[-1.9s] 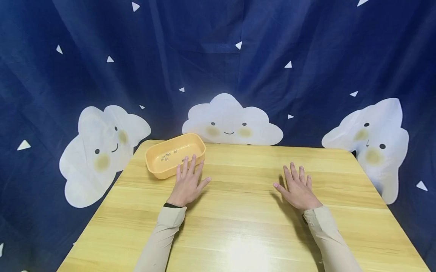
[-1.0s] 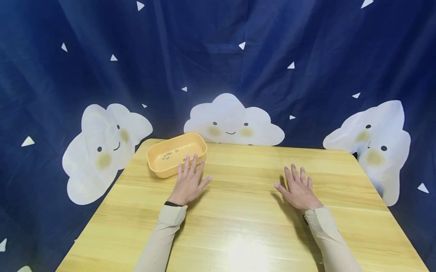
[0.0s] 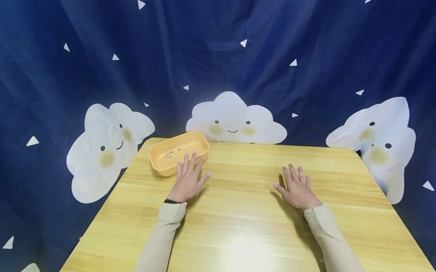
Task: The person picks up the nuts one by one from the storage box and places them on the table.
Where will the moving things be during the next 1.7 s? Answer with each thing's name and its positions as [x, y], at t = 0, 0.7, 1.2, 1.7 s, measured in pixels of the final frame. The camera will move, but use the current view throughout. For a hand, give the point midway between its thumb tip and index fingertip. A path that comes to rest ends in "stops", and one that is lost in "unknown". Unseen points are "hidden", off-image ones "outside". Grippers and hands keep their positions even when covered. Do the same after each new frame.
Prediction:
left hand: [205, 166] [173, 156] [150, 155] [145, 159]

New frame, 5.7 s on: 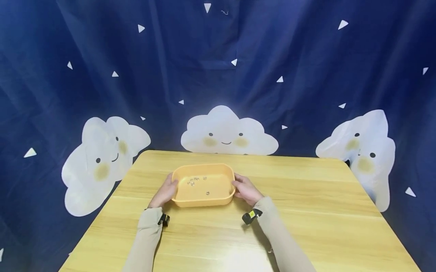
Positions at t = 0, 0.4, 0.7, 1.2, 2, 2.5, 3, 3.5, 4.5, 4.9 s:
right hand: [230, 178] [231, 179] [231, 179] [231, 179] [232, 180] [232, 181] [232, 181] [236, 173] [196, 165] [188, 174]

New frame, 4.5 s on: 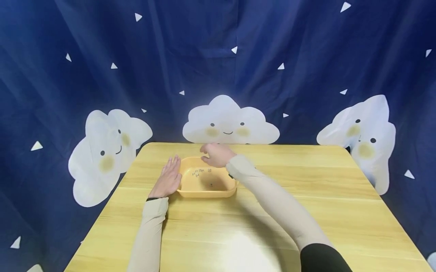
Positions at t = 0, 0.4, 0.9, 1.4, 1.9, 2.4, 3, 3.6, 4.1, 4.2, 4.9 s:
right hand: [199, 156] [191, 165] [192, 174] [194, 176] [194, 176] [194, 179] [198, 179] [200, 178] [201, 176] [202, 176] [205, 177]

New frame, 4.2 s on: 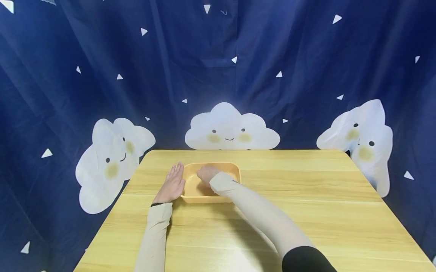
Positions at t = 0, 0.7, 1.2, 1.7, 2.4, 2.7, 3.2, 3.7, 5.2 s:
small metal nut: hidden hidden hidden hidden hidden hidden [233, 169] [242, 171] [245, 181]
right hand: [205, 181] [208, 182] [212, 182] [217, 178] [222, 178] [229, 174] [235, 169] [245, 170] [244, 182]

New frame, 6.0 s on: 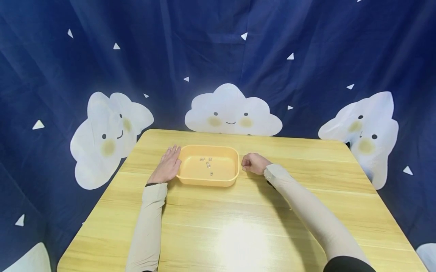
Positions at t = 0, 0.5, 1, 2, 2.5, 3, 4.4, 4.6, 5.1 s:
right hand: [242, 169] [243, 169] [243, 169] [242, 169] [242, 169] [242, 169] [244, 169] [245, 166] [243, 156]

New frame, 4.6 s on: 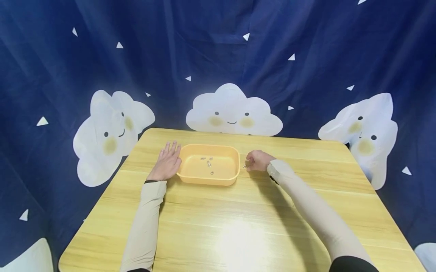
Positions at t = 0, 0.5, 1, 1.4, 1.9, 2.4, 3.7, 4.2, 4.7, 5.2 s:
right hand: [246, 166] [244, 156] [233, 151] [222, 152] [213, 158] [207, 161] [201, 165] stops

